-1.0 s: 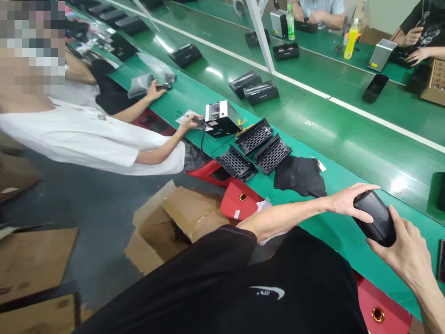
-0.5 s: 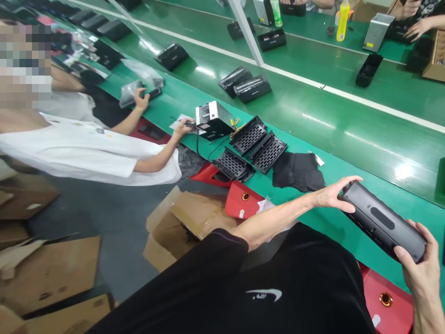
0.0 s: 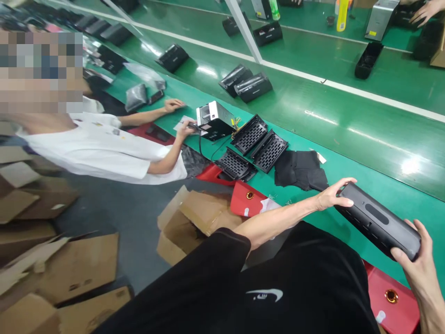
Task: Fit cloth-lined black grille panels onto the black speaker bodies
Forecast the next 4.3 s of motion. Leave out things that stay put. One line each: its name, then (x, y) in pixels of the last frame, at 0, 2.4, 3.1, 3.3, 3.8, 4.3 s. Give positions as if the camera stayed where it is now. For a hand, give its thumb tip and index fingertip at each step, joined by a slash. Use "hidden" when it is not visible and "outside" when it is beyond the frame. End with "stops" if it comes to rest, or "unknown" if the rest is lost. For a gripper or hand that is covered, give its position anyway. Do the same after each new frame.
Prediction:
black speaker body: (379, 221) (395, 201) (371, 229) (373, 232) (368, 226) (376, 213)
left hand: (355, 205)/(359, 182) (379, 177)/(383, 179) (344, 226)/(353, 224) (360, 215)/(365, 205) (361, 211)/(364, 206) (377, 180)/(371, 183)

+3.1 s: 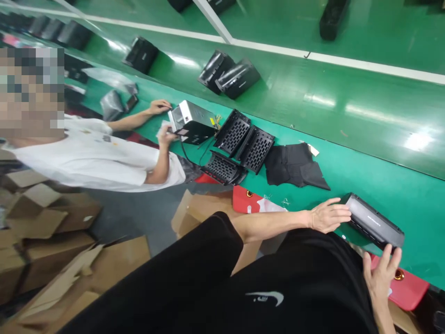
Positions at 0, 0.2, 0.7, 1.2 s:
black speaker body: (373, 223) (376, 227) (371, 219) (379, 205)
left hand: (344, 222)/(354, 219) (361, 210)/(367, 198) (362, 205)/(366, 199) (379, 170)/(373, 173)
right hand: (372, 252)/(392, 240) (405, 235)/(407, 225) (401, 216)/(396, 213) (389, 207)/(395, 196)

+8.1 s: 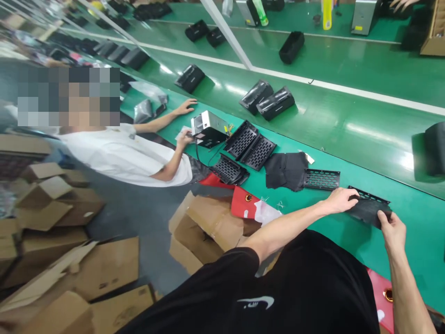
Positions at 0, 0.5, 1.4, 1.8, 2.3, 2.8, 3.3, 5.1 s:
black speaker body: (275, 103) (275, 103) (275, 103) (275, 103) (275, 103) (275, 103) (275, 103) (299, 111)
black perforated grille panel: (370, 199) (369, 203) (350, 220) (341, 224) (339, 223) (337, 218) (337, 212) (213, 173)
black cloth liner: (369, 212) (366, 206) (356, 217) (350, 219) (350, 219) (348, 215) (349, 212) (251, 180)
left hand: (357, 202)/(360, 199) (354, 192)/(353, 188) (337, 202)/(342, 190) (325, 206)/(331, 196) (324, 206)/(331, 195) (323, 204)/(333, 192) (321, 203)/(330, 187) (238, 168)/(264, 167)
right hand: (378, 209)/(378, 213) (383, 203)/(386, 203) (382, 221)/(390, 218) (376, 224)/(384, 220) (375, 224)/(382, 221) (375, 221)/(382, 218) (379, 218)/(383, 212) (300, 104)/(305, 107)

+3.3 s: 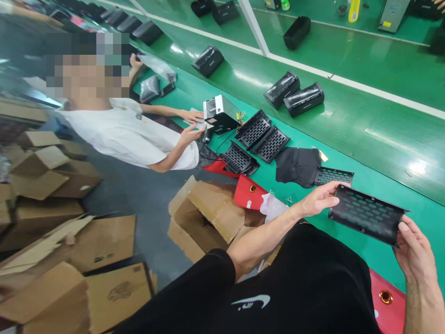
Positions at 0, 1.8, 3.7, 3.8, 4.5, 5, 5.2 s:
black speaker body: (305, 99) (309, 103) (361, 175) (367, 179) (377, 204) (384, 214) (389, 218)
black perforated grille panel: (367, 214) (256, 168) (356, 182) (359, 183) (363, 211) (369, 219) (374, 224)
black cloth liner: (367, 214) (268, 172) hidden hidden hidden hidden hidden
left hand: (342, 202)/(350, 188) (255, 158)/(282, 160) (364, 161)/(367, 152) (364, 160)/(367, 148) (355, 183)/(376, 139) (360, 189)/(371, 148) (362, 191)/(367, 151)
right hand: (397, 224)/(398, 218) (322, 100)/(324, 103) (363, 196)/(408, 183) (373, 202)/(417, 187) (387, 229)/(422, 198) (388, 233)/(417, 208) (400, 236)/(425, 208)

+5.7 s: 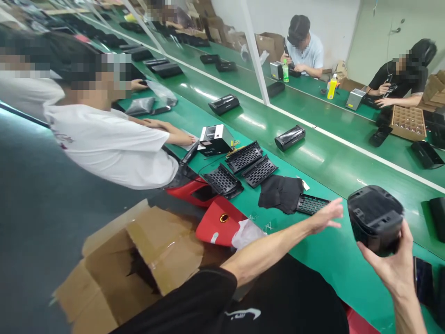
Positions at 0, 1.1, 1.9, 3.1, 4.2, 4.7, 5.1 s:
black speaker body: hidden (357, 238) (343, 240) hidden (398, 195) stops
black perforated grille panel: hidden (351, 250) (347, 239) hidden (402, 195) stops
black cloth liner: hidden hidden hidden (278, 199) (370, 238) (387, 242) (371, 239)
black cloth liner: hidden hidden hidden (279, 199) (374, 241) (371, 234) (372, 234)
left hand: (344, 212)/(351, 201) (342, 218)/(343, 201) (336, 229)/(335, 205) (278, 207)/(278, 213) (353, 229)/(351, 229) (360, 222)/(358, 228) (362, 223)/(358, 222)

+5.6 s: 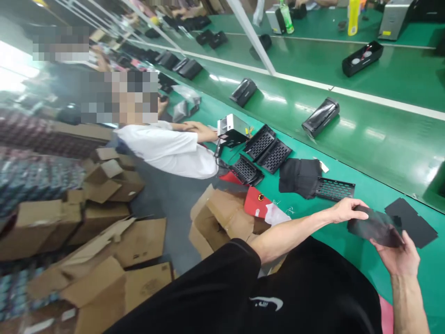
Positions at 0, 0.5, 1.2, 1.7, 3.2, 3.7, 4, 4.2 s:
black perforated grille panel: (335, 190) (335, 190) (347, 203) (355, 225) (355, 222) (352, 217) (347, 212) (330, 199)
black cloth liner: (376, 226) (339, 193) (348, 204) (355, 225) (355, 222) (353, 217) (348, 212) (331, 199)
left hand: (372, 222)/(370, 213) (330, 188)/(331, 180) (331, 190)/(331, 183) (333, 204)/(335, 195) (333, 203)/(337, 193) (324, 187)/(332, 190) (334, 179)/(341, 197) (327, 177)/(341, 193)
right hand: (401, 230)/(386, 225) (348, 191)/(353, 194) (367, 200)/(374, 202) (383, 226)/(390, 226) (382, 231)/(391, 227) (381, 222)/(389, 221) unknown

